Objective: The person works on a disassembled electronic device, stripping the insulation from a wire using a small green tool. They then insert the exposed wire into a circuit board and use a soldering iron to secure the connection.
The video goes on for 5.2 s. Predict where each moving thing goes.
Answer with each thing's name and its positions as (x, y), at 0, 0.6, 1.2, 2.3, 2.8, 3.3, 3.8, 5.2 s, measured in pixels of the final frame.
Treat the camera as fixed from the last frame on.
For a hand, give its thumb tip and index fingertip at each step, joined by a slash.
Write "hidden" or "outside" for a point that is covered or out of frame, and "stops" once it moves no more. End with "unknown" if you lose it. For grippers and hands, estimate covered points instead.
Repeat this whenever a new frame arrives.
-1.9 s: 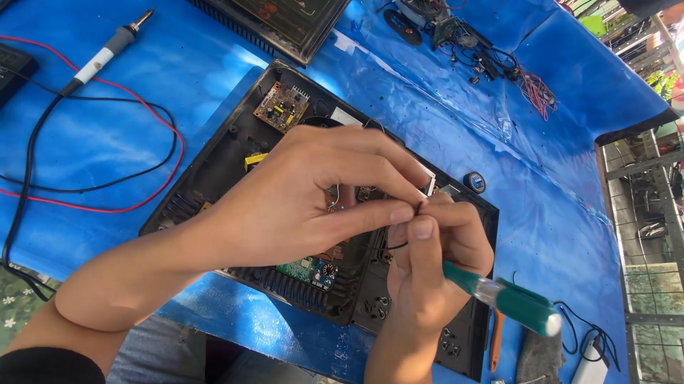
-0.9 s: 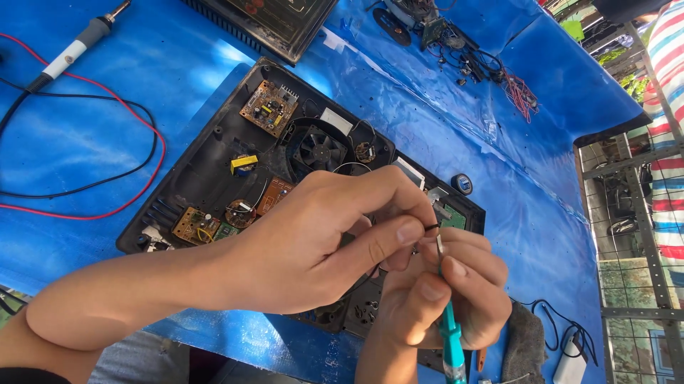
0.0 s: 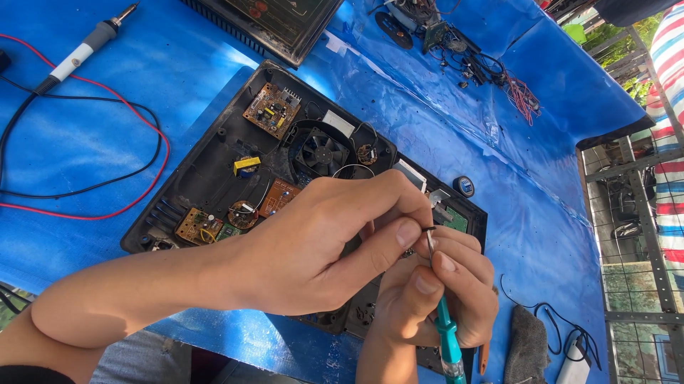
green tester screwdriver: (448, 333) (439, 311) (427, 339) (440, 343) (438, 340) (439, 338) (435, 336) (431, 350)
short thin black wire: (426, 229) (430, 244) (417, 239) (429, 252) (427, 248) (428, 246) (406, 238) (402, 243)
left hand: (414, 231)/(420, 236) (420, 242)/(422, 243) (406, 227)/(412, 242) (413, 255)/(418, 259) (410, 248)/(417, 254) (412, 253)/(420, 254) (417, 261)/(417, 252) (417, 258)/(405, 263)
right hand: (433, 277)/(436, 265) (432, 279)/(441, 268) (414, 293)/(422, 277) (427, 301)/(436, 289) (422, 294)/(430, 284) (434, 295)/(442, 284) (426, 288)/(436, 279) (417, 304)/(424, 294)

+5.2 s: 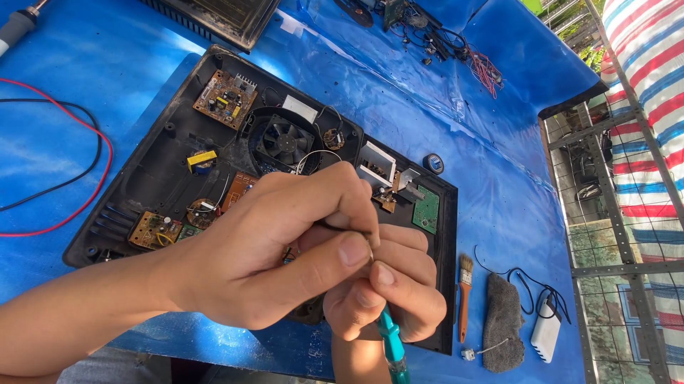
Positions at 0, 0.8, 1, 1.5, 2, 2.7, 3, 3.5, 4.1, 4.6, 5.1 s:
green tester screwdriver: (390, 335) (412, 315) (421, 303) (441, 301) (437, 290) (419, 317) (411, 332) (410, 330) (415, 330) (409, 329) (405, 328)
short thin black wire: (347, 229) (369, 218) (375, 210) (377, 222) (367, 220) (369, 236) (370, 243) (373, 247) (374, 245) (378, 240) (378, 234)
left hand: (360, 244)/(355, 249) (362, 225)/(383, 244) (369, 218)/(394, 234) (372, 236)/(402, 233) (368, 240)/(395, 224) (359, 249)/(385, 240) (362, 253)/(381, 247) (356, 249)/(376, 245) (363, 264)/(384, 254) (368, 258)/(385, 249) (367, 248)/(373, 251)
right hand: (374, 290)/(382, 278) (389, 276)/(392, 254) (401, 263)/(402, 242) (411, 268)/(405, 251) (405, 252)/(405, 233) (390, 281)/(397, 264) (383, 289)/(385, 269) (385, 292)/(394, 270) (389, 299)/(395, 276) (382, 290)/(390, 268) (384, 281)/(394, 264)

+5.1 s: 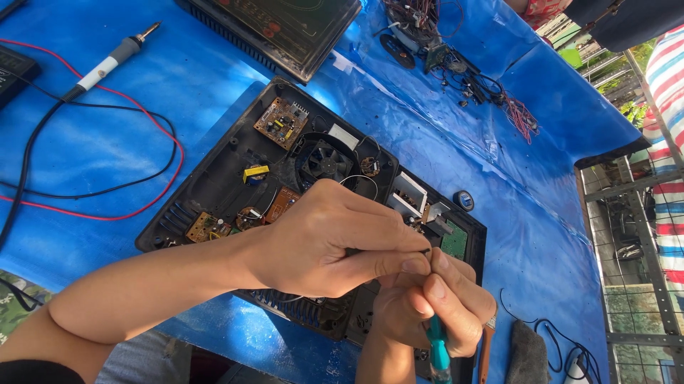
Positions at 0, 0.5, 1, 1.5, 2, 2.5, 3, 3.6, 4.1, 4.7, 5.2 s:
green tester screwdriver: (438, 343) (518, 355) (441, 338) (424, 329) (391, 316) (437, 325) (460, 310) (438, 318) (430, 318) (438, 326) (457, 324)
short thin black wire: (421, 252) (421, 267) (405, 256) (408, 247) (405, 237) (417, 237) (412, 210) (416, 220) (413, 221) (358, 231) (370, 231)
left hand: (414, 260)/(417, 265) (411, 286)/(436, 273) (399, 276)/(379, 275) (395, 256)/(407, 242) (370, 230)/(369, 237) (405, 241)/(408, 231) (407, 217)/(408, 212) (409, 223)/(417, 219) (406, 226)/(411, 220) (412, 232)/(414, 230) (409, 238)/(393, 237)
right hand: (421, 297)/(432, 283) (501, 280)/(494, 268) (402, 262)/(415, 248) (422, 245)/(419, 243) (402, 234)/(409, 231) (448, 235)/(438, 239) (462, 267)/(467, 247) (423, 261)/(435, 256) (410, 258)/(423, 253) (418, 277)/(426, 263) (420, 265)/(432, 258)

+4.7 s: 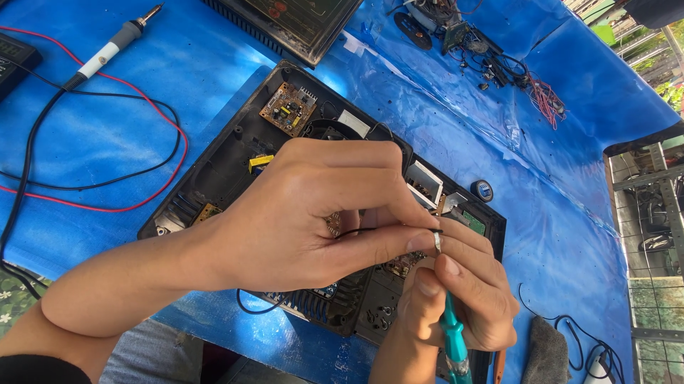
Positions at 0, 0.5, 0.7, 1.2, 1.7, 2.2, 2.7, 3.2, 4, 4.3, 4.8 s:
green tester screwdriver: (454, 336) (476, 336) (497, 322) (564, 330) (562, 348) (569, 358) (561, 375) (568, 382) outside outside outside
short thin black wire: (363, 230) (377, 231) (380, 230) (388, 245) (390, 262) (334, 353) (328, 362) (331, 355) (286, 347) (287, 352) (307, 358)
left hand: (426, 233)/(428, 231) (422, 240)/(403, 238) (417, 240)/(408, 247) (436, 248)/(435, 246) (440, 261)/(441, 259) (443, 269)/(439, 264) (431, 267)/(414, 276) (434, 286)/(420, 289) (425, 307)/(408, 287) (422, 305)/(417, 294) (421, 285)/(389, 292)
right hand: (432, 280)/(442, 264) (434, 268)/(448, 259) (431, 270)/(435, 253) (495, 281)/(482, 258) (489, 298)/(479, 276) (485, 305)/(476, 281) (469, 310)/(462, 287) (484, 334)/(470, 296) (472, 344)/(459, 306) (472, 343)/(462, 307) (464, 338)/(454, 305)

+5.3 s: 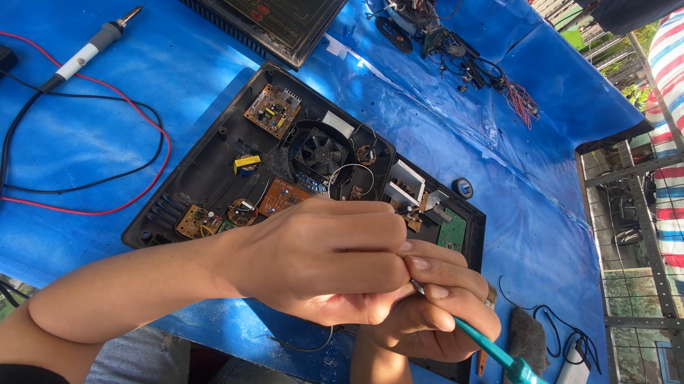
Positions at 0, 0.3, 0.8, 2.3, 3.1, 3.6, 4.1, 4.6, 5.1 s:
green tester screwdriver: (519, 370) (515, 366) (537, 318) (373, 260) (414, 247) (438, 251) (404, 255) (383, 279) (354, 271)
short thin black wire: (321, 346) (321, 339) (260, 279) (356, 190) (355, 193) (357, 182) (351, 200) (362, 211) (333, 212)
left hand: (402, 272)/(369, 283) (401, 269)/(364, 283) (417, 250)/(410, 245) (351, 196)/(341, 197) (355, 199)/(319, 185) (314, 192)/(308, 187) (330, 179)/(322, 178) (344, 199)/(335, 194) (288, 191)/(292, 191)
right hand: (443, 312)/(433, 293) (434, 307)/(433, 289) (486, 270)/(479, 251) (371, 186)/(364, 189) (355, 202)/(350, 208) (400, 190)/(400, 204) (369, 221)/(353, 222) (372, 223)/(369, 230) (345, 216)/(342, 216)

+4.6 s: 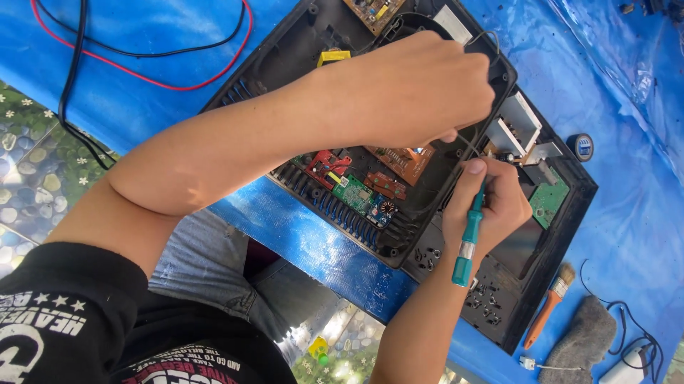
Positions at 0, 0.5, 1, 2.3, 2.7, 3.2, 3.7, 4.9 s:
green tester screwdriver: (470, 233) (435, 215) (425, 211) (509, 243) (495, 261) (481, 248) (478, 262) (469, 264)
short thin black wire: (468, 145) (426, 139) (407, 140) (444, 112) (433, 117) (432, 124) (429, 129) (439, 147)
left hand: (447, 125)/(438, 116) (376, 103)/(381, 103) (366, 116)/(369, 128) (473, 118)/(489, 112) (470, 126)/(476, 117) (467, 136)/(483, 140) (462, 142)/(475, 143) (451, 147)/(454, 156)
right hand: (479, 163)/(466, 172) (441, 147)/(438, 147) (427, 143)/(421, 147) (554, 210)/(526, 171) (472, 210)/(474, 182) (462, 192)/(465, 169) (464, 205)/(471, 183) (456, 213)/(464, 194)

